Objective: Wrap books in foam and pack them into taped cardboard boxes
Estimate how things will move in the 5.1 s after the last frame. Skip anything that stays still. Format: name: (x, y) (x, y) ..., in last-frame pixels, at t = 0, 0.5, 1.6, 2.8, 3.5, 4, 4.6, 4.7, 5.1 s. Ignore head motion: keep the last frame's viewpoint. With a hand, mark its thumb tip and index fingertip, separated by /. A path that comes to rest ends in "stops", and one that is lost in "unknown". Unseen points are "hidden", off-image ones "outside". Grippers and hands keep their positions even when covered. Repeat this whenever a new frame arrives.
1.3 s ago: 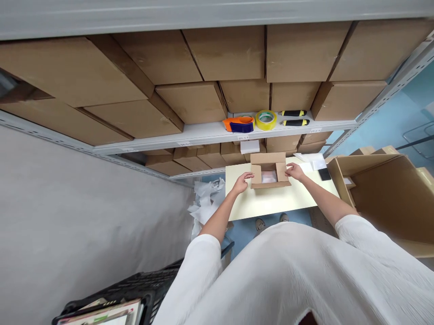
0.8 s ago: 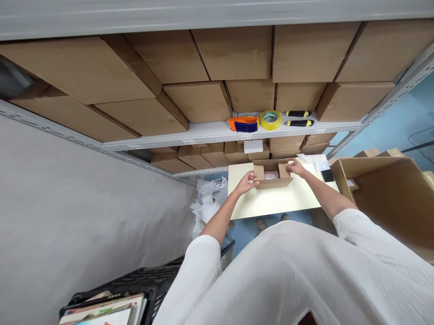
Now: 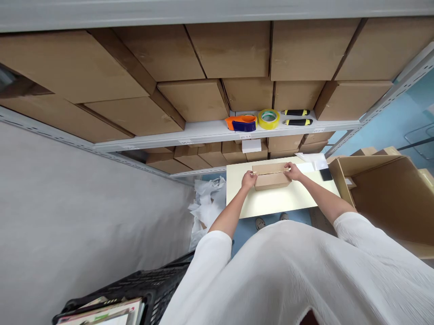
orange and blue tape dispenser: (241, 124) (241, 124) (242, 123) (273, 168) stops
left hand: (257, 174)/(254, 173) (259, 176)/(255, 175) (258, 178)/(260, 173) (256, 178)/(258, 173) (265, 164)/(262, 164) (261, 168)/(256, 160) (245, 166)/(237, 161) (244, 168)/(236, 164) (247, 175)/(241, 172)
right hand: (284, 172)/(285, 167) (272, 178)/(271, 167) (250, 132)/(248, 123) (280, 171)/(281, 163) (282, 176)/(278, 168) (282, 176)/(279, 168) stops

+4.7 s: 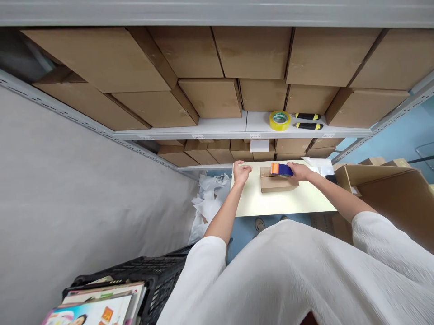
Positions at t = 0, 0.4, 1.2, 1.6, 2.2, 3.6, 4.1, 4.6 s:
orange and blue tape dispenser: (282, 170) (282, 170) (281, 170) (282, 169) (281, 170) (304, 171) (312, 174) (306, 176)
left hand: (251, 167)/(244, 162) (253, 174)/(247, 171) (262, 176)/(257, 175) (262, 178)/(257, 176) unknown
right hand: (286, 177)/(288, 170) (288, 176)/(288, 169) (288, 176)/(286, 166) (287, 177)/(286, 166) (289, 175)/(286, 166) (310, 176)/(310, 170) (322, 179)/(319, 172) (314, 181)/(312, 174)

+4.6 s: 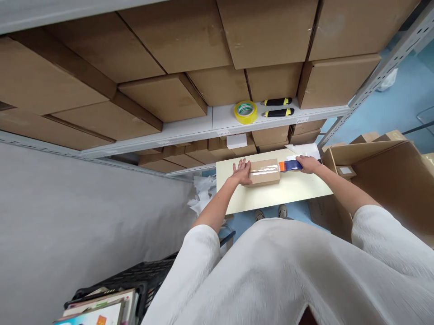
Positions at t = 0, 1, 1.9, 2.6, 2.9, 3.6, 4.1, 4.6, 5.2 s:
small cardboard box: (262, 172) (260, 169) (244, 177) stops
orange and blue tape dispenser: (291, 165) (277, 156) (274, 168) (283, 171) (283, 171) (279, 173) (272, 173) (269, 171) (279, 162)
left hand: (254, 185)/(252, 161) (266, 177)/(262, 149) (256, 186)/(260, 161) (260, 188)/(264, 163) stops
right hand: (299, 170)/(297, 162) (285, 160)/(284, 152) (282, 171)/(282, 165) (290, 176)/(290, 168) (292, 178)/(292, 169) (288, 176)/(285, 169) (277, 176)/(276, 168) (276, 176)/(275, 169) (281, 167)/(287, 163)

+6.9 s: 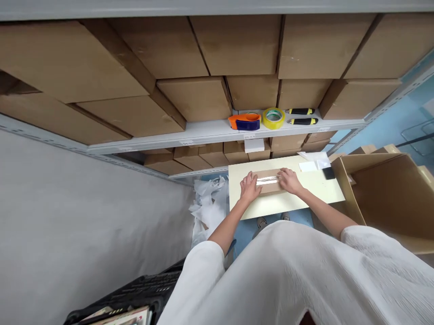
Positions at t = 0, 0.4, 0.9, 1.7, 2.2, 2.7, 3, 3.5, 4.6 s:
left hand: (260, 186)/(258, 176) (287, 182)/(289, 173) (305, 180)/(308, 173) (305, 176)/(307, 172) (309, 167)/(308, 164) (308, 165)/(307, 166) (306, 164)/(308, 166) (305, 164)/(307, 166) (298, 163)/(301, 164)
right hand: (280, 178)/(277, 174) (308, 179)/(305, 176) (319, 168)/(316, 165) (313, 163)/(310, 161) (314, 162)/(312, 164) (311, 164)/(309, 166) (310, 163)/(309, 165) (311, 163)/(308, 165) (314, 168)/(308, 163)

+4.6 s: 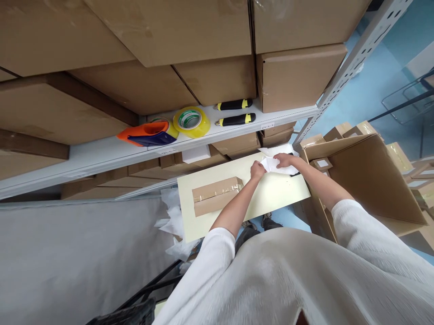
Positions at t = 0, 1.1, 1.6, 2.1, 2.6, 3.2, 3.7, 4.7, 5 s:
white adhesive label: (269, 164) (249, 161) (250, 164) (229, 171) (212, 180) (210, 181) (221, 191) stops
left hand: (260, 165)/(263, 165) (246, 163)/(247, 165) (247, 163)/(245, 165) (227, 172)/(223, 170) (208, 179)/(204, 176) (202, 186)/(197, 184) (210, 198)/(207, 195) (214, 200)/(217, 194) (222, 204)/(222, 188)
right hand: (278, 168)/(273, 162) (283, 163)/(279, 154) (263, 173)/(263, 162) (233, 185)/(238, 173) (219, 176)/(222, 177) (214, 179)/(224, 178) (236, 187)/(235, 189) (234, 188)/(234, 185) (219, 206)/(221, 189)

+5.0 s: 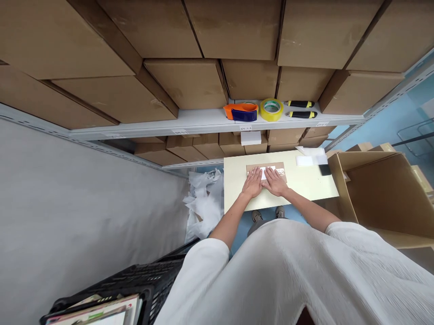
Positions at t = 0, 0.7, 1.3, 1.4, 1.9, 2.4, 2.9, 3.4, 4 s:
small cardboard box: (266, 174) (266, 174) (264, 176) (264, 175) (269, 171) (299, 166) (368, 171) (390, 192) (376, 193)
white adhesive label: (265, 172) (264, 172) (264, 174) (265, 173) (270, 169) (298, 163) (365, 168) (387, 192) hidden
left hand: (263, 183)/(264, 170) (265, 185)/(254, 169) (261, 186)/(254, 173) (261, 186)/(255, 173) (266, 182)/(259, 167) (293, 177)/(287, 161) (352, 175)/(352, 162) (376, 180)/(382, 173) (341, 176)/(345, 168)
right hand: (261, 184)/(262, 171) (268, 179)/(274, 167) (279, 179)/(282, 171) (279, 179)/(281, 171) (285, 176)/(287, 167) (313, 172)/(316, 163) (381, 181)/(383, 176) (392, 202)/(394, 198) (355, 185)/(352, 180)

